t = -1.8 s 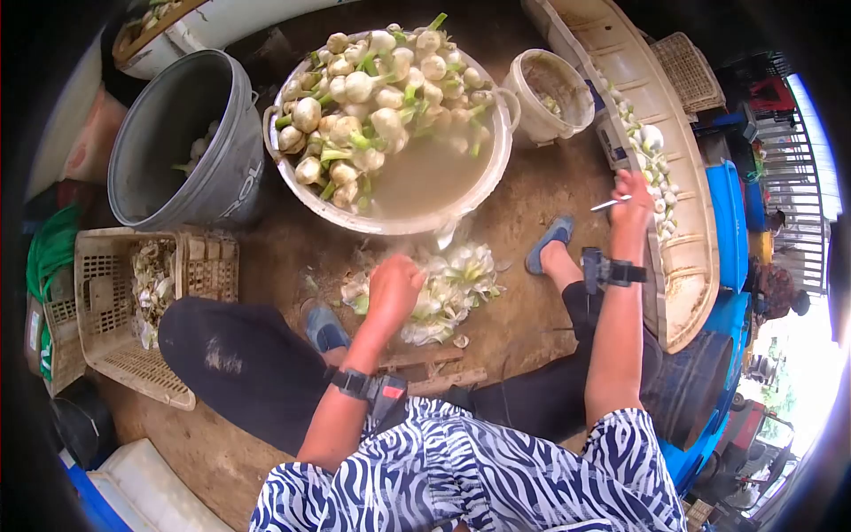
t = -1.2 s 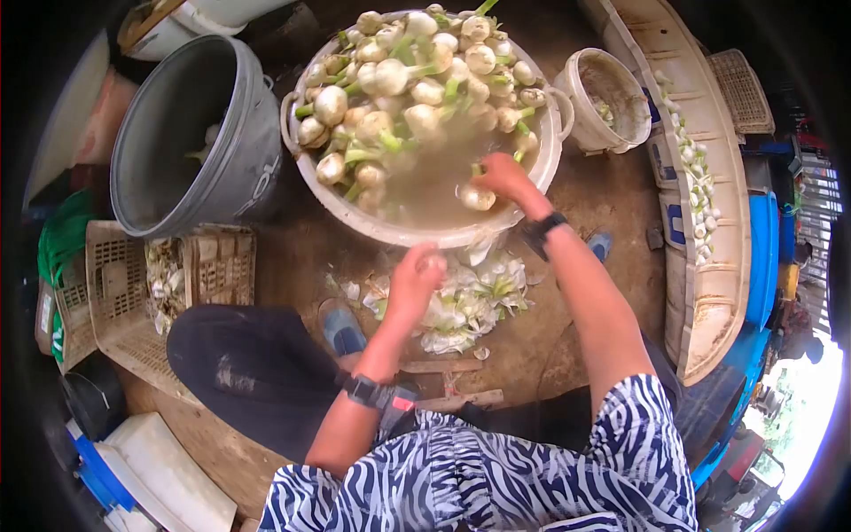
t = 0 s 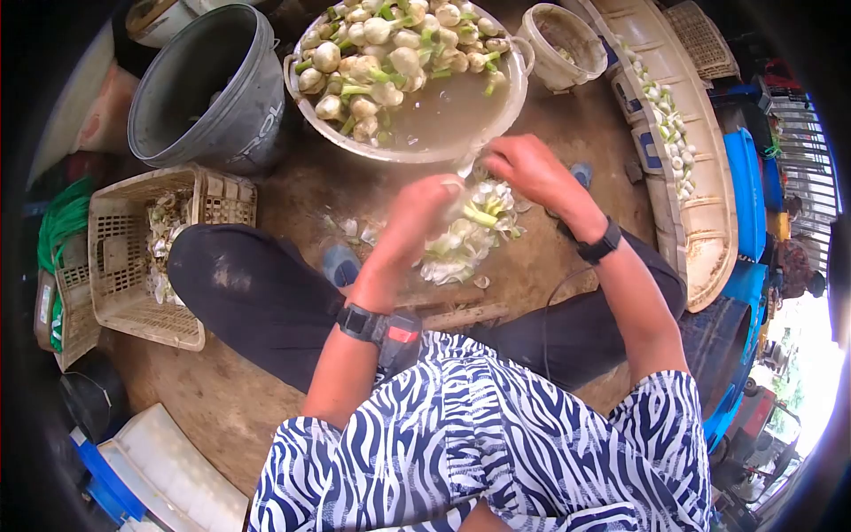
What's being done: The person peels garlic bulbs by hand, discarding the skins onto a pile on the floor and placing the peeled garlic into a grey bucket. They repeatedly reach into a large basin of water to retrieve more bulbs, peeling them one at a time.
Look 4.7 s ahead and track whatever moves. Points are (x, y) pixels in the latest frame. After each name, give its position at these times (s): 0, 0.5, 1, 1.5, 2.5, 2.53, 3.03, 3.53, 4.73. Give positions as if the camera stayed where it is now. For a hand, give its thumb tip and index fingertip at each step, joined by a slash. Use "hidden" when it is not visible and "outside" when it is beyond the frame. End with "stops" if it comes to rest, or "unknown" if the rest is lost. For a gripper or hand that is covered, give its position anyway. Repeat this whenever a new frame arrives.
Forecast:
small knife: hidden (484, 166) (494, 203) (523, 154) (471, 185) (478, 181) (504, 209) (641, 142) hidden
garlic bulb: (452, 199) (457, 193) (464, 174) (452, 182) (438, 177) (440, 172) (468, 166) (645, 91) hidden
left hand: (450, 184)/(461, 185) (464, 201)/(461, 161) (460, 173)/(472, 162) (449, 181)/(465, 169) (416, 168)/(436, 161) (416, 167)/(436, 161) (447, 189)/(453, 176) (431, 195)/(428, 186) (411, 154)/(429, 164)
right hand: (487, 165)/(494, 165) (474, 174)/(480, 173) (484, 162)/(472, 152) (507, 155)/(508, 152) (456, 198)/(465, 198) (461, 194)/(467, 187) (494, 153)/(490, 150) (650, 122)/(651, 119) (448, 180)/(455, 182)

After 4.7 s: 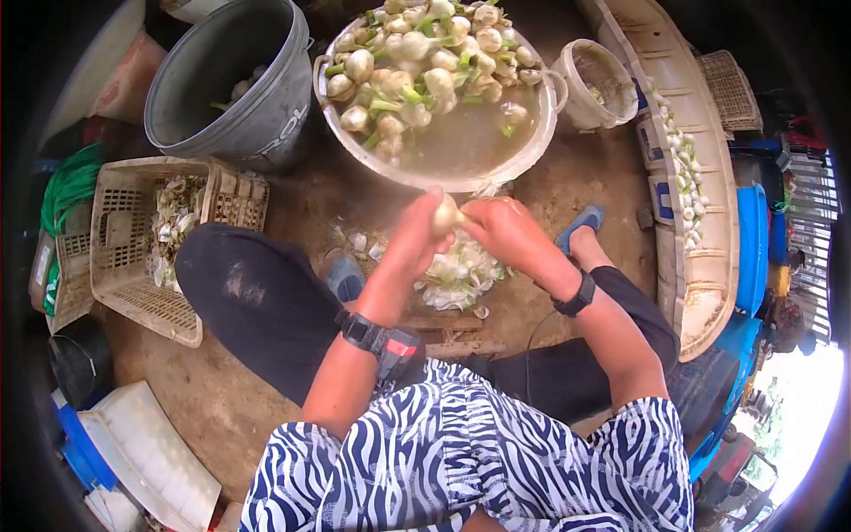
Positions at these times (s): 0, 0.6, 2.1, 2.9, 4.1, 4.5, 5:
small knife: hidden hidden hidden hidden hidden (477, 198) (496, 196)
garlic bulb: (444, 213) (455, 239) (441, 212) (452, 217) hidden hidden hidden
garlic bulb: (513, 117) (513, 117) (513, 117) (513, 117) hidden (455, 202) (434, 229)
left hand: (435, 189)/(451, 201) (449, 215)/(459, 230) (441, 214)/(452, 200) (463, 236)/(455, 190) (457, 230)/(452, 231) (437, 183)/(457, 194) (423, 196)/(440, 205)
right hand: (469, 223)/(475, 225) (475, 243)/(478, 240) (492, 220)/(493, 226) (481, 220)/(482, 223) (505, 131)/(508, 133) (480, 209)/(476, 191) (483, 211)/(485, 202)

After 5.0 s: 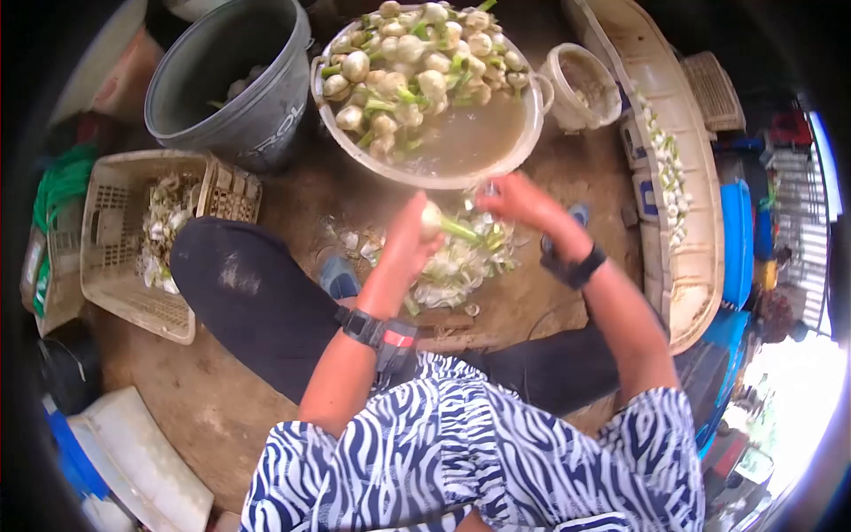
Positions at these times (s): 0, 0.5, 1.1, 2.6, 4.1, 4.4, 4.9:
small knife: (489, 189) (455, 234) (480, 192) (501, 199) (495, 209) (487, 197) (488, 192)
garlic bulb: (431, 219) (434, 222) (436, 227) (457, 217) (459, 205) (456, 203) (452, 197)
left hand: (420, 189)/(435, 199) (428, 195)/(436, 206) (431, 202)/(438, 212) (468, 219)/(471, 205) (450, 202)/(461, 193) (454, 207)/(457, 190) (451, 204)/(453, 183)
right hand: (477, 203)/(479, 195) (465, 239)/(459, 230) (478, 201)/(479, 190) (490, 208)/(499, 211) (483, 212)/(491, 216) (479, 205)/(485, 208) (474, 198)/(479, 206)

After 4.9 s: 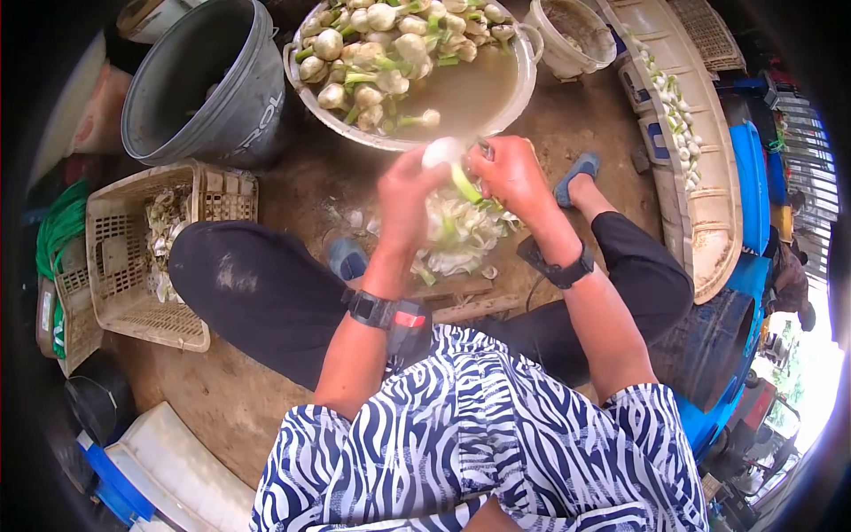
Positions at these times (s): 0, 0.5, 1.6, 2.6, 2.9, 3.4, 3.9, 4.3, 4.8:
small knife: (483, 146) (483, 155) (508, 200) (476, 102) (490, 117) (475, 151) (492, 168) (498, 160) (507, 171)
garlic bulb: (443, 157) (440, 156) (472, 167) hidden hidden hidden hidden hidden hidden
garlic bulb: (429, 118) (429, 118) (429, 118) (434, 90) (458, 95) (473, 151) (471, 170) (465, 172) (477, 165)
left hand: (444, 165)/(443, 143) (428, 158)/(439, 142) (457, 174)/(453, 173) (442, 121)/(432, 114) (445, 108)/(446, 109) (457, 136)/(463, 145) (455, 152)/(464, 152) (470, 182)/(468, 157) (469, 179)/(475, 158)
right hand: (468, 155)/(476, 163) (465, 166)/(472, 174) (491, 144)/(490, 155) (476, 108)/(469, 105) (495, 121)/(482, 115) (494, 173)/(495, 175) (487, 179)/(492, 173) (485, 170)/(492, 174) (495, 151)/(486, 139)

